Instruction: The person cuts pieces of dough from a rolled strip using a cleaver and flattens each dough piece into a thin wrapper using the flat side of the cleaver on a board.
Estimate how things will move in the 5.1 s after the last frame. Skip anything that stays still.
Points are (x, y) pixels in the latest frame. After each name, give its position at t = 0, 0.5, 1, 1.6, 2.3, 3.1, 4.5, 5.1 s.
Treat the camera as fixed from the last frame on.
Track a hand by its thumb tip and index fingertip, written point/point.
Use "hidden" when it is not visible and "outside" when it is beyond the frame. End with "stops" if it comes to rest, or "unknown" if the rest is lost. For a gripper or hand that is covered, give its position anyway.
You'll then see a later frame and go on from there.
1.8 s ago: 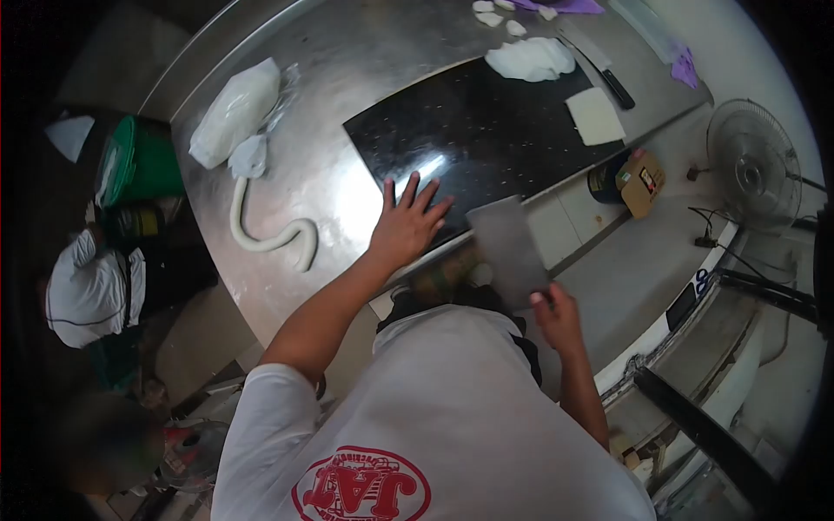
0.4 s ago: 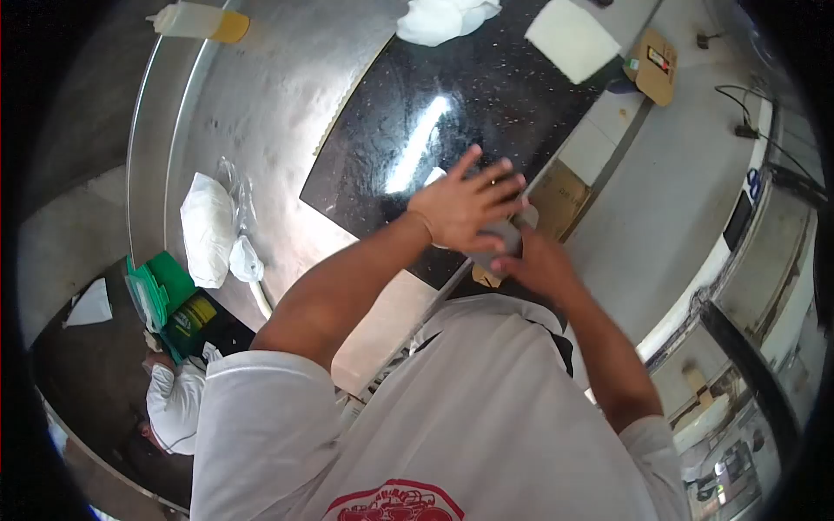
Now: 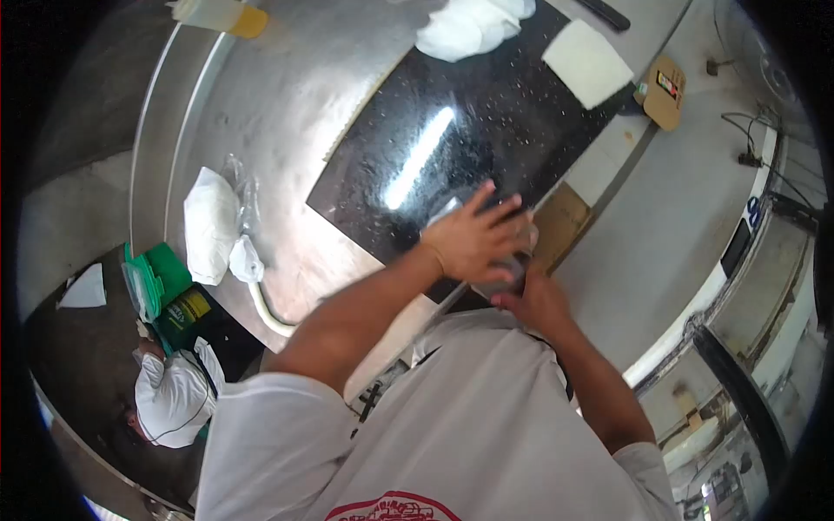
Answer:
green-handled cleaver: (507, 271) (520, 256) (537, 250) (530, 246) (430, 290) (519, 256) (621, 239) (621, 239)
white dough piece: hidden (448, 228) (448, 228) (448, 228) (429, 263) (528, 200) (553, 166) (424, 45)
left hand: (506, 279)/(528, 240) (519, 259)/(537, 216) (533, 248)/(548, 206) (535, 211)/(549, 164) (427, 241)/(426, 211) (503, 190)/(499, 188) (547, 171)/(534, 159) (424, 52)/(410, 54)
right hand: (495, 296)/(520, 265) (507, 287)/(536, 247) (522, 278)/(545, 247) (523, 249)/(545, 217) (461, 281)/(483, 264) (514, 251)/(520, 228) (572, 172)/(568, 171) (573, 192)/(574, 183)

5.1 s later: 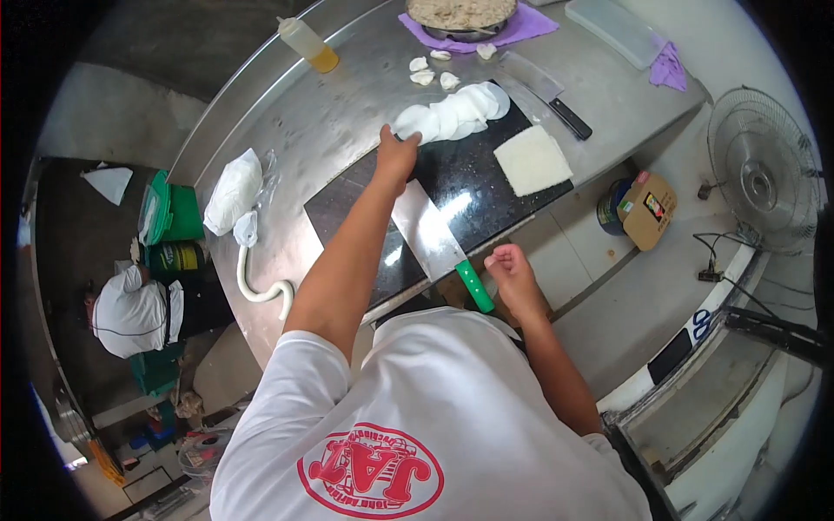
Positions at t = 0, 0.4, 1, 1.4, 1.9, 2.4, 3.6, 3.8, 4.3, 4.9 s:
green-handled cleaver: (437, 242) (421, 237) (368, 280) (308, 308) (267, 340) (209, 361) (471, 226) (344, 299) (349, 283) (371, 280)
white dough piece: hidden hidden hidden hidden hidden (289, 324) hidden hidden hidden (382, 263)
left hand: (413, 130)/(406, 129) outside (242, 456)/(282, 450) (200, 428)/(215, 430) (285, 324)/(278, 318) (291, 323)/(284, 318) (423, 268)/(428, 229) (408, 300)/(428, 270) (403, 307)/(431, 280) (400, 320)/(432, 303)
right hand: (487, 258)/(494, 253) (452, 272)/(457, 263) (446, 284)/(458, 287) (403, 306)/(411, 309) (366, 345)/(373, 345) (315, 365)/(314, 360) (520, 223)/(520, 232) (410, 324)/(422, 321) (391, 322)/(403, 316) (394, 330)/(424, 310)

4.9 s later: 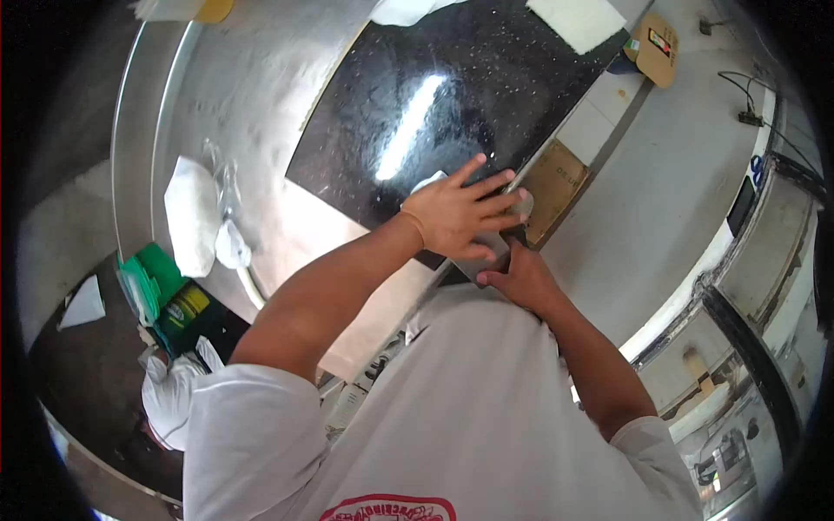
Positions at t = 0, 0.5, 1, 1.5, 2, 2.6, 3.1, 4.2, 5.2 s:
green-handled cleaver: (485, 250) (493, 249) (502, 234) (506, 228) (510, 220) (514, 186) (439, 213) (563, 150) (383, 312)
white dough piece: (424, 190) (424, 190) (424, 190) (424, 190) (424, 190) (424, 190) (412, 221) (423, 13) hidden
left hand: (488, 258)/(518, 220) (496, 246)/(518, 206) (510, 240)/(530, 199) (512, 238)/(533, 197) (526, 210)/(547, 163) (533, 172)/(555, 124) (381, 205)/(368, 171) (395, 6)/outside (349, 309)/(337, 310)
right hand: (483, 272)/(502, 229) (485, 267)/(509, 238) (498, 257)/(524, 221) (501, 258)/(528, 219) (510, 253)/(532, 220) (517, 214)/(543, 179) (439, 255)/(463, 236) (585, 192)/(595, 181) (429, 325)/(424, 320)

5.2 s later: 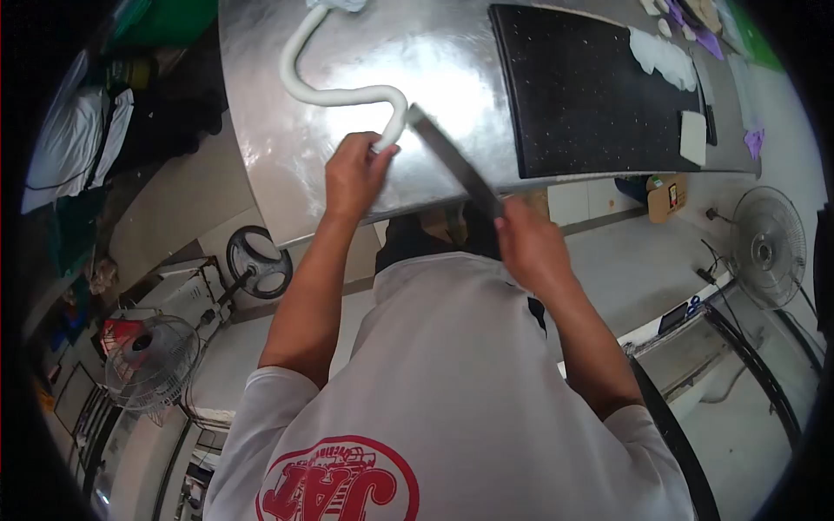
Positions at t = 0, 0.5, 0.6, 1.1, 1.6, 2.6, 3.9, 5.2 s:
green-handled cleaver: (464, 172) (487, 204) (532, 224) (679, 156) (576, 188) (588, 178) (576, 212) (632, 169)
white dough piece: hidden (370, 124) (452, 122) hidden hidden (606, 143) stops
left hand: (393, 149)/(376, 140) (385, 110)/(380, 116) (462, 113)/(441, 121) (604, 169)/(619, 135) (592, 188)/(611, 164) (605, 179)/(625, 165) (592, 217)/(609, 202) (659, 148)/(682, 127)
right hand: (508, 217)/(509, 208) (519, 240)/(522, 231) (549, 261)/(555, 261) (684, 166)/(672, 170) (577, 198)/(570, 192) (581, 196)/(591, 194) (562, 228)/(576, 222) (617, 184)/(628, 181)

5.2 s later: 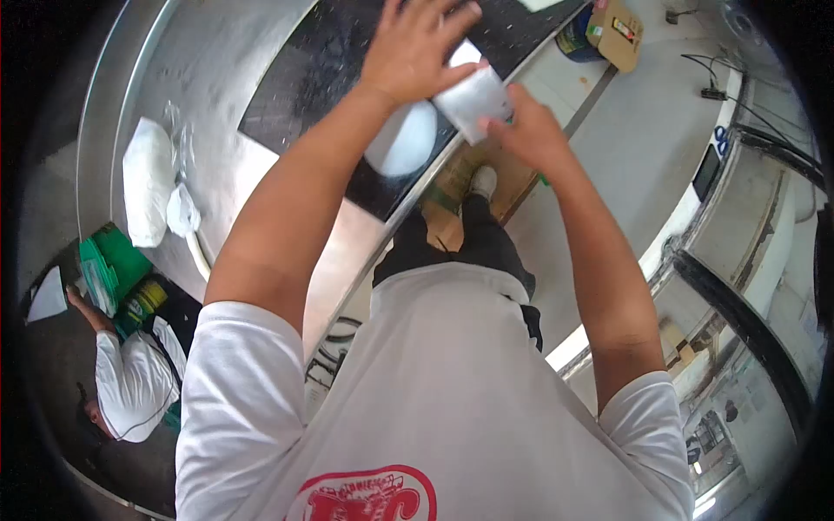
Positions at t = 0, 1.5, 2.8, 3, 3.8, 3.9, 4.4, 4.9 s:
green-handled cleaver: (474, 102) (526, 55) (316, 271) (375, 263) (529, 19) (492, 70) (428, 153) (432, 152)
white dough piece: (401, 138) outside hidden hidden outside stops
white dough piece: hidden hidden (276, 291) (259, 299) (316, 220) (326, 208) (386, 145) (386, 145)
left hand: (471, 52)/outside outside (288, 282)/(279, 278) (258, 274)/(266, 277) (438, 110)/(417, 67) (431, 108)/(412, 65) (439, 135)/(446, 81) (444, 142)/(463, 91)
right hand: (481, 127)/(502, 102) (560, 92)/(562, 83) (367, 280)/(357, 271) (414, 273)/(416, 259) (540, 38)/(538, 52) (510, 94)/(519, 112) (437, 166)/(457, 163) (432, 180)/(452, 152)

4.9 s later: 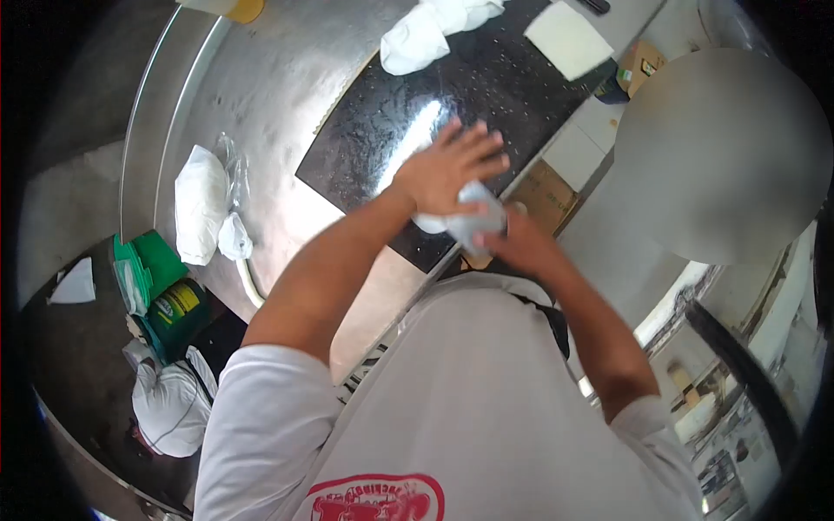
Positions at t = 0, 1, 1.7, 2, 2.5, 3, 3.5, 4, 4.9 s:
green-handled cleaver: (474, 216) (483, 249) (499, 214) (496, 246) (499, 244) (475, 236) (492, 250) (443, 205) (468, 241)
white dough piece: (431, 219) (431, 219) (431, 219) (431, 219) (431, 219) (431, 219) (431, 219) (433, 205) (399, 74)
left hand: (485, 208)/(504, 161) (488, 246)/(508, 207) (509, 205)/(522, 163) (505, 245)/(525, 206) (510, 234)/(528, 191) (490, 226)/(507, 180) (488, 196)/(453, 183) (442, 202)/(429, 183) (415, 253)/(414, 244)
right hand: (473, 243)/(491, 214) (482, 273)/(503, 242) (501, 238)/(526, 208) (497, 267)/(518, 237) (500, 267)/(520, 239) (479, 259)/(498, 227) (496, 291)/(517, 272) (462, 236)/(476, 211) (506, 266)/(506, 250)

